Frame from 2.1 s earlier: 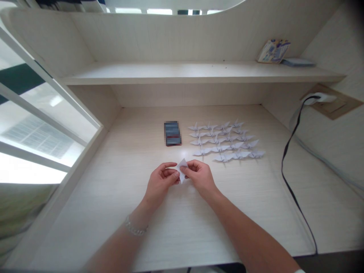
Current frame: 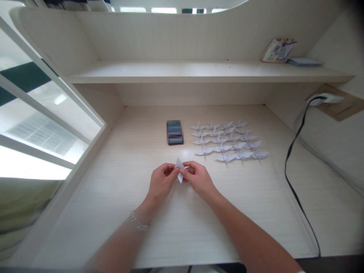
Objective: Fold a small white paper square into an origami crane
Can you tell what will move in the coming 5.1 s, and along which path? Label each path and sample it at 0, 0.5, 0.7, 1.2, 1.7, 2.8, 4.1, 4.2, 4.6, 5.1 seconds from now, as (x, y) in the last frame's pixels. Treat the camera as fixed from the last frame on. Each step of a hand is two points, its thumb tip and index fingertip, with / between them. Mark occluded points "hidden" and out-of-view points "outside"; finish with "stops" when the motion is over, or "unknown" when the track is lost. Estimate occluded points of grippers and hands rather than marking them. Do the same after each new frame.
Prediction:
small white folded origami paper: (179, 169) (178, 166) (177, 167) (178, 168) (178, 167) (177, 166) (181, 175) stops
right hand: (180, 170)/(180, 166) (178, 176)/(180, 166) (178, 180)/(180, 166) (178, 176)/(178, 167) (176, 179)/(178, 170) (179, 176)/(177, 170) (184, 172)/(183, 170) (184, 173)/(183, 170) (183, 172)/(185, 166) (183, 169)/(183, 171)

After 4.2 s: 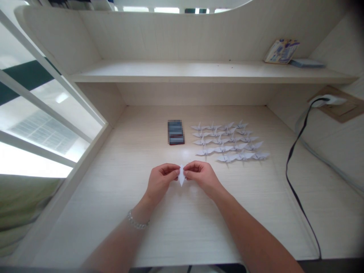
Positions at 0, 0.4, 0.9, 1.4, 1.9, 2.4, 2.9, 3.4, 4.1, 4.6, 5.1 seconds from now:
small white folded origami paper: (181, 176) (181, 175) (182, 177) (181, 176) (188, 168) (181, 174) (182, 182) (178, 175) (185, 180) (180, 172) (182, 177)
left hand: (180, 172)/(180, 168) (181, 170)/(181, 171) (181, 171)/(182, 176) (179, 171)/(180, 173) (173, 167)/(175, 167) (176, 169)/(177, 171) (179, 173)/(179, 177) (172, 167)/(172, 170) (173, 176)/(174, 180) (178, 170)/(179, 169) (182, 176)/(183, 178)
right hand: (184, 173)/(184, 170) (184, 171)/(186, 165) (184, 168)/(184, 171) (185, 169)/(184, 170) (191, 163)/(190, 166) (185, 170)/(183, 172) (186, 177)/(185, 180) (187, 171)/(185, 172) (191, 173)/(190, 177) (185, 170)/(183, 173) (185, 174)/(182, 174)

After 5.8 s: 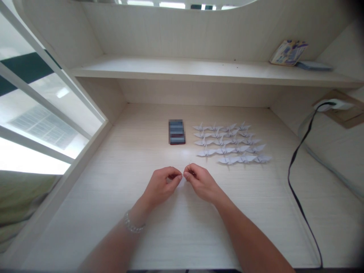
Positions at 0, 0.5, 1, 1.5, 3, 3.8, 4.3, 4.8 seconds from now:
small white folded origami paper: (183, 179) (186, 171) (183, 178) (184, 173) (184, 167) (183, 166) (181, 166) (180, 167)
left hand: (181, 177)/(183, 179) (179, 173)/(180, 168) (181, 176)/(183, 178) (180, 173)/(180, 173) stops
right hand: (187, 173)/(186, 176) (193, 164)/(193, 167) (187, 177)/(185, 180) (190, 171)/(188, 173) (187, 168)/(185, 163) (186, 168)/(187, 168) (180, 178)/(182, 168) (180, 177)/(180, 168)

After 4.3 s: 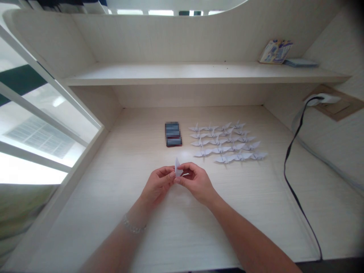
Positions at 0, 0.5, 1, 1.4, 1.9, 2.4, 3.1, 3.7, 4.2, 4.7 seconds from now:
small white folded origami paper: (177, 168) (177, 169) (177, 170) (179, 171) (180, 173) (180, 174) (183, 184) (178, 178) (178, 179) (177, 174)
left hand: (176, 174)/(176, 173) (175, 174)/(176, 174) (177, 173)/(177, 172) (179, 175)/(178, 172) (180, 175)/(177, 173) (180, 176)/(178, 174) (182, 179)/(180, 173) (178, 174)/(177, 171) stops
right hand: (177, 180)/(179, 170) (178, 179)/(177, 170) (179, 175)/(180, 172) (181, 172)/(181, 170) (181, 172)/(184, 168) (182, 172)/(185, 168) (182, 172)/(185, 166) (180, 176)/(180, 177) (178, 177)/(180, 181) (178, 180)/(179, 180)

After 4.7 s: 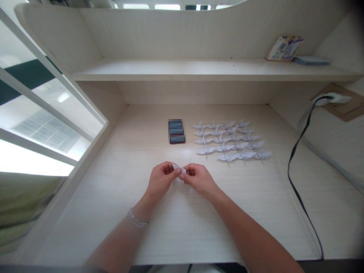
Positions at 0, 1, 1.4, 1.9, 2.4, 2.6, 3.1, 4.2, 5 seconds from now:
small white folded origami paper: (180, 170) (178, 175) (181, 169) (187, 174) (184, 169) (183, 162) (181, 166) (181, 163) (181, 163)
left hand: (182, 172)/(181, 171) (177, 166)/(173, 160) (181, 168)/(182, 170) (186, 175)/(187, 177) (185, 170)/(185, 175) (187, 166)/(182, 173) (182, 168)/(181, 172) (181, 170)/(177, 162) (181, 170)/(177, 162)
right hand: (181, 176)/(181, 176) (182, 171)/(183, 178) (184, 168)/(185, 174) (185, 165)/(185, 169) (183, 159)/(183, 165) (181, 158)/(184, 162) (181, 160)/(180, 162) (185, 168)/(185, 162) (185, 168)/(185, 161)

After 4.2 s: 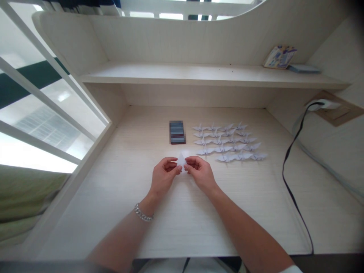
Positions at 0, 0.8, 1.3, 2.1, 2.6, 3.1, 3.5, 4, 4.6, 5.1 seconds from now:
small white folded origami paper: (181, 162) (182, 162) (183, 164) (183, 169) (180, 168) (177, 168) (176, 168) (180, 167) (182, 165) (181, 168)
left hand: (182, 168)/(178, 161) (182, 168)/(178, 161) (181, 171)/(182, 167) (182, 168)/(177, 162) (182, 168)/(176, 160) (177, 164)/(169, 159) (174, 162)/(168, 158) (181, 167)/(177, 162) (175, 162)/(173, 158) (175, 163)/(175, 160)
right hand: (185, 167)/(186, 161) (185, 167)/(185, 160) (188, 166)/(185, 167) (184, 167)/(186, 161) (181, 170)/(184, 163) (180, 173)/(181, 166) (183, 176)/(181, 170) (180, 172)/(183, 176) (185, 166)/(184, 172) (185, 169)/(185, 175)

